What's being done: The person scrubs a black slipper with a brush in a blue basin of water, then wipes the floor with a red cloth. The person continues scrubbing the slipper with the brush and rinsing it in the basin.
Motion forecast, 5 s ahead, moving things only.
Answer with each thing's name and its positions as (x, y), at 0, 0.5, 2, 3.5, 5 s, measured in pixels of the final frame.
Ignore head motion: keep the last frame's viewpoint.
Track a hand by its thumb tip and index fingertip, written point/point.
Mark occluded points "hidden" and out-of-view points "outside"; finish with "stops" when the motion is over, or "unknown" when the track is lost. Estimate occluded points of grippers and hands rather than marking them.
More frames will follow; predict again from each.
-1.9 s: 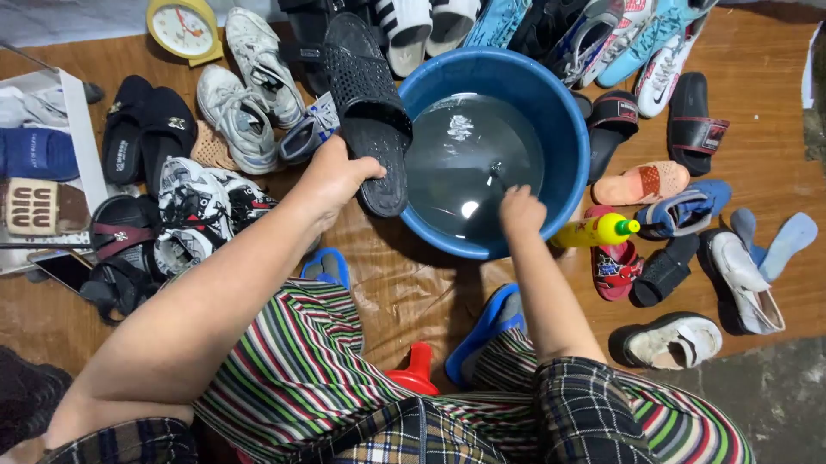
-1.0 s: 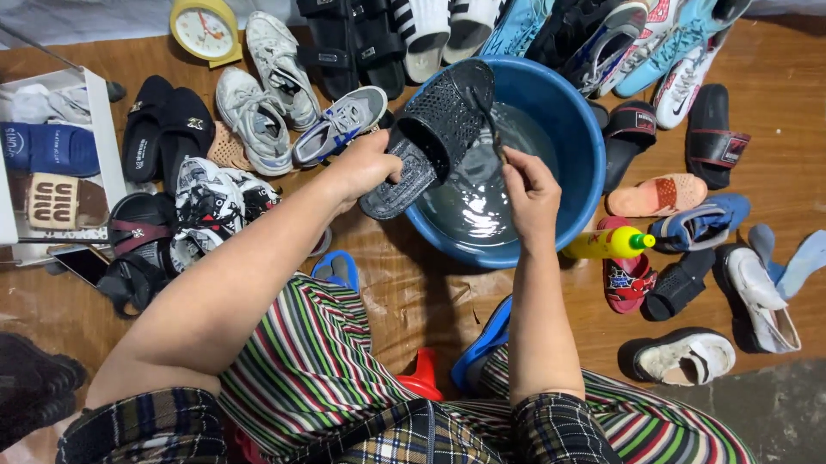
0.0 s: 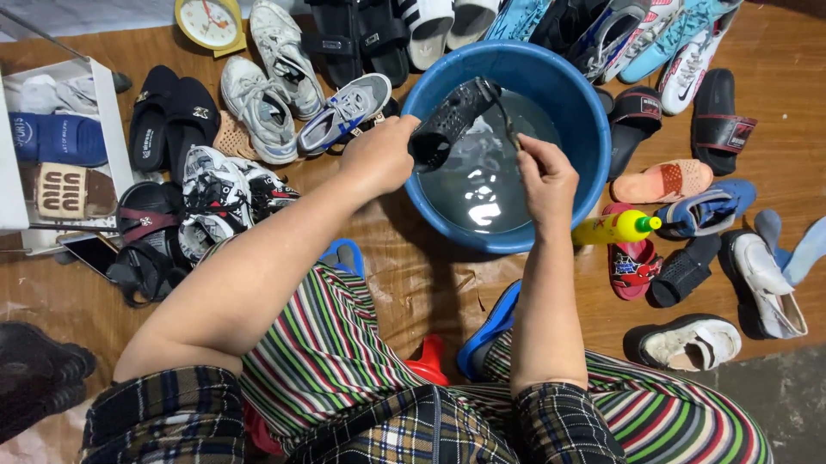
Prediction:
black slipper with woven strap: (450, 124) (439, 125) (431, 104) (445, 78) (453, 128)
thin dark scrubbing brush: (508, 126) (492, 126) (500, 199) (521, 111) (515, 138)
left hand: (399, 155)/(412, 127) (401, 139)/(405, 135) (410, 134)/(402, 107) (404, 100)/(407, 106) (425, 143)/(431, 124)
right hand: (522, 156)/(520, 139) (515, 160)/(510, 145) (510, 200)/(508, 195) (522, 156)/(525, 140) (525, 168)/(528, 150)

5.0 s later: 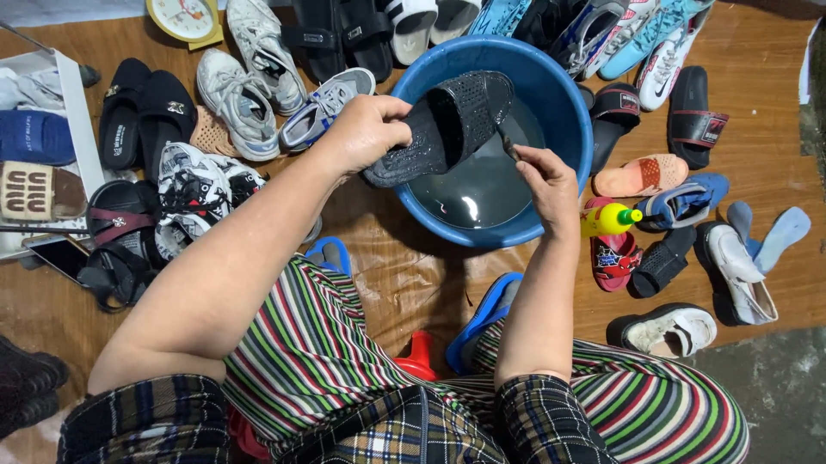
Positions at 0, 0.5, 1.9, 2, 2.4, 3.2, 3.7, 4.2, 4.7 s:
black slipper with woven strap: (441, 126) (443, 125) (411, 58) (419, 61) (380, 40) (367, 38) (363, 37) (394, 40) (449, 106)
thin dark scrubbing brush: (503, 135) (526, 122) (469, 118) (467, 123) (447, 128) (461, 119) (440, 130) (457, 115) (490, 139)
left hand: (414, 142)/(420, 121) (410, 140)/(417, 118) (427, 95)/(432, 100) (433, 101)/(437, 100) (403, 69)/(408, 77) (382, 57)/(387, 55) (376, 49)/(383, 46) (410, 76)/(406, 63) (419, 85)/(409, 57)
right hand: (514, 165)/(517, 147) (537, 154)/(538, 137) (484, 153)/(481, 131) (477, 153)/(476, 130) (457, 159)/(457, 136) (466, 164)/(469, 145) (447, 170)/(448, 150) (465, 163)/(466, 143) (496, 158)/(498, 139)

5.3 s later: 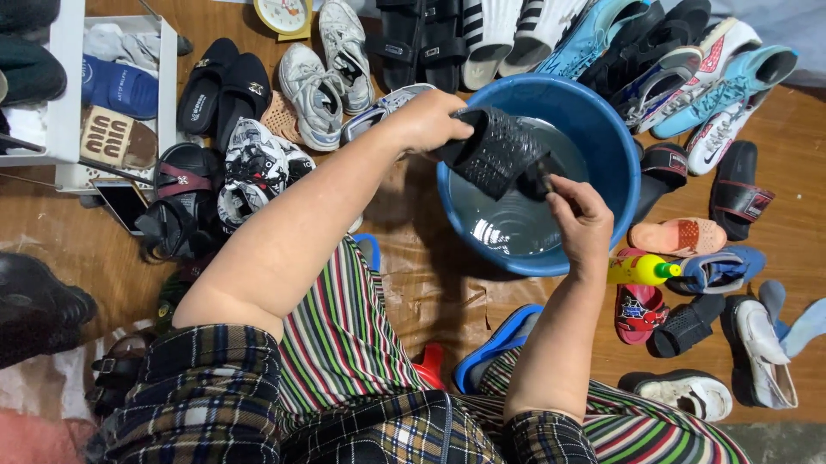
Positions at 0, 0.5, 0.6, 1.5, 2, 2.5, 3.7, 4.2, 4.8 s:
black slipper with woven strap: (496, 152) (503, 127) (502, 121) (511, 135) (514, 129) (525, 122) stops
thin dark scrubbing brush: (545, 178) (549, 171) (571, 164) (551, 152) (561, 156) (576, 154) (571, 173) (575, 164) (574, 161)
left hand: (468, 127)/(467, 124) (471, 120)/(475, 110) (462, 116)/(469, 109) (483, 122)/(494, 111) (482, 117)/(494, 106) (491, 108)/(504, 96) (492, 114)/(507, 102) (493, 113)/(505, 102) (488, 115)/(484, 111)
right hand: (550, 194)/(555, 178) (550, 194)/(555, 177) (572, 198)/(575, 186) (550, 189)/(557, 176) (560, 191)/(565, 179) (574, 188)/(580, 176) (566, 204)/(571, 193) (570, 200)/(576, 186) (572, 197)/(578, 184)

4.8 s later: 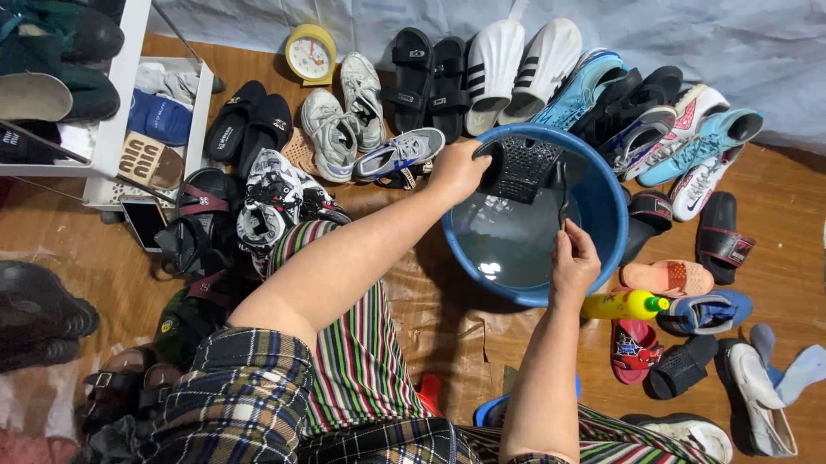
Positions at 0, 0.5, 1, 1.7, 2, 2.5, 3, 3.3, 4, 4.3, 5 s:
black slipper with woven strap: (519, 168) (529, 162) (527, 156) (526, 154) (525, 152) (519, 152) (511, 154) (513, 157) (511, 157) (510, 163) (506, 170)
thin dark scrubbing brush: (564, 201) (562, 204) (563, 202) (560, 202) (562, 201) (575, 198) (522, 197) (513, 199) (550, 201) (565, 205) (560, 206)
left hand: (488, 157)/(485, 154) (493, 155)/(481, 150) (490, 152)/(481, 152) (490, 148)/(482, 148) (489, 145)/(482, 144) (487, 146)/(481, 148) (485, 151)/(484, 155) (504, 155)/(489, 166) (471, 144)/(476, 145) stops
right hand: (562, 232)/(568, 222) (557, 236)/(564, 222) (558, 237)/(566, 221) (555, 236)/(562, 221) (556, 234)/(565, 220) (567, 233)/(579, 218) (527, 231)/(531, 214) (517, 228)/(522, 212) (547, 240)/(554, 220) (558, 240)/(566, 222) (552, 237)/(561, 219)

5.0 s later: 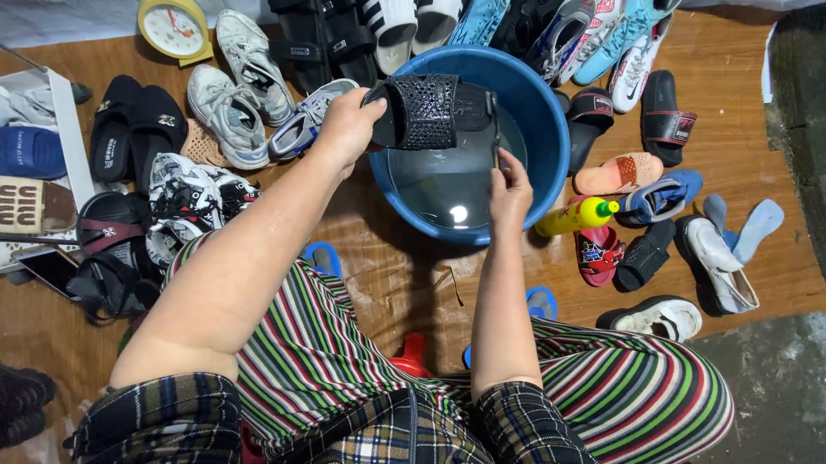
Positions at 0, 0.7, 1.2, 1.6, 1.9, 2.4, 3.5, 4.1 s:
black slipper with woven strap: (426, 112) (419, 101) (430, 113) (427, 123) (416, 123) (415, 117) (403, 124) (412, 118)
thin dark scrubbing brush: (496, 135) (465, 137) (496, 134) (486, 138) (461, 128) (455, 125) (461, 193) (461, 138)
left hand: (377, 97)/(381, 99) (370, 90)/(373, 94) (400, 116)/(395, 107) (397, 116)/(407, 103) (394, 110)/(408, 103) (384, 112)/(406, 89) (372, 114)/(385, 98) (377, 113)/(391, 95)
right hand: (495, 170)/(500, 148) (474, 173)/(476, 152) (498, 168)/(500, 148) (489, 172)/(490, 155) (468, 171)/(470, 147) (466, 169)/(467, 143) (473, 203)/(469, 189) (471, 177)/(468, 152)

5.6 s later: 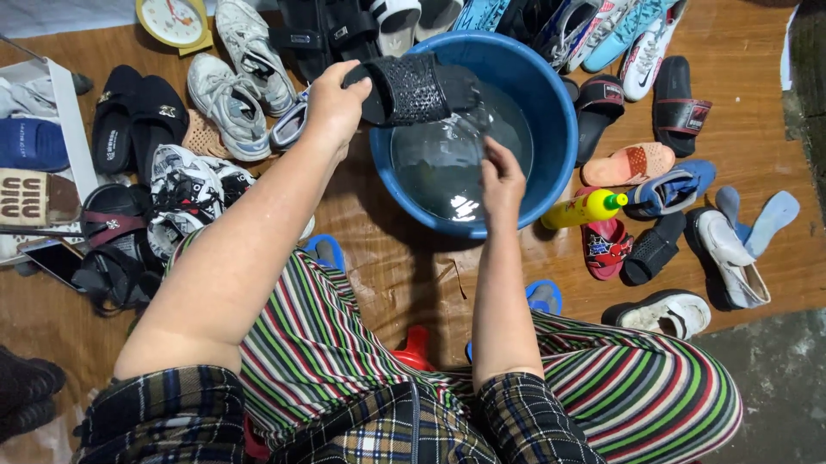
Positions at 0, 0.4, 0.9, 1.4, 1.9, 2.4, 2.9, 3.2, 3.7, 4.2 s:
black slipper with woven strap: (413, 90) (412, 92) (412, 112) (433, 105) (422, 87) (422, 93) (424, 97) (421, 108) (418, 104) (415, 100)
thin dark scrubbing brush: (483, 125) (495, 124) (464, 146) (479, 144) (462, 119) (460, 112) (453, 114) (478, 113) (454, 116) (436, 120)
left hand: (365, 85)/(359, 65) (360, 90)/(358, 65) (370, 89)/(371, 76) (381, 128)/(388, 100) (393, 103)/(391, 89) (392, 103)/(385, 96) (391, 101)/(381, 99) (389, 102)/(390, 104) (384, 89)/(393, 88) (380, 90)/(391, 93)
right hand: (486, 165)/(489, 139) (497, 165)/(500, 141) (482, 172)/(475, 152) (495, 173)/(491, 151) (477, 159)/(473, 134) (466, 163)/(467, 139) (466, 162)/(463, 139) (482, 159)/(486, 137) (461, 164)/(462, 142) (452, 170)/(450, 146)

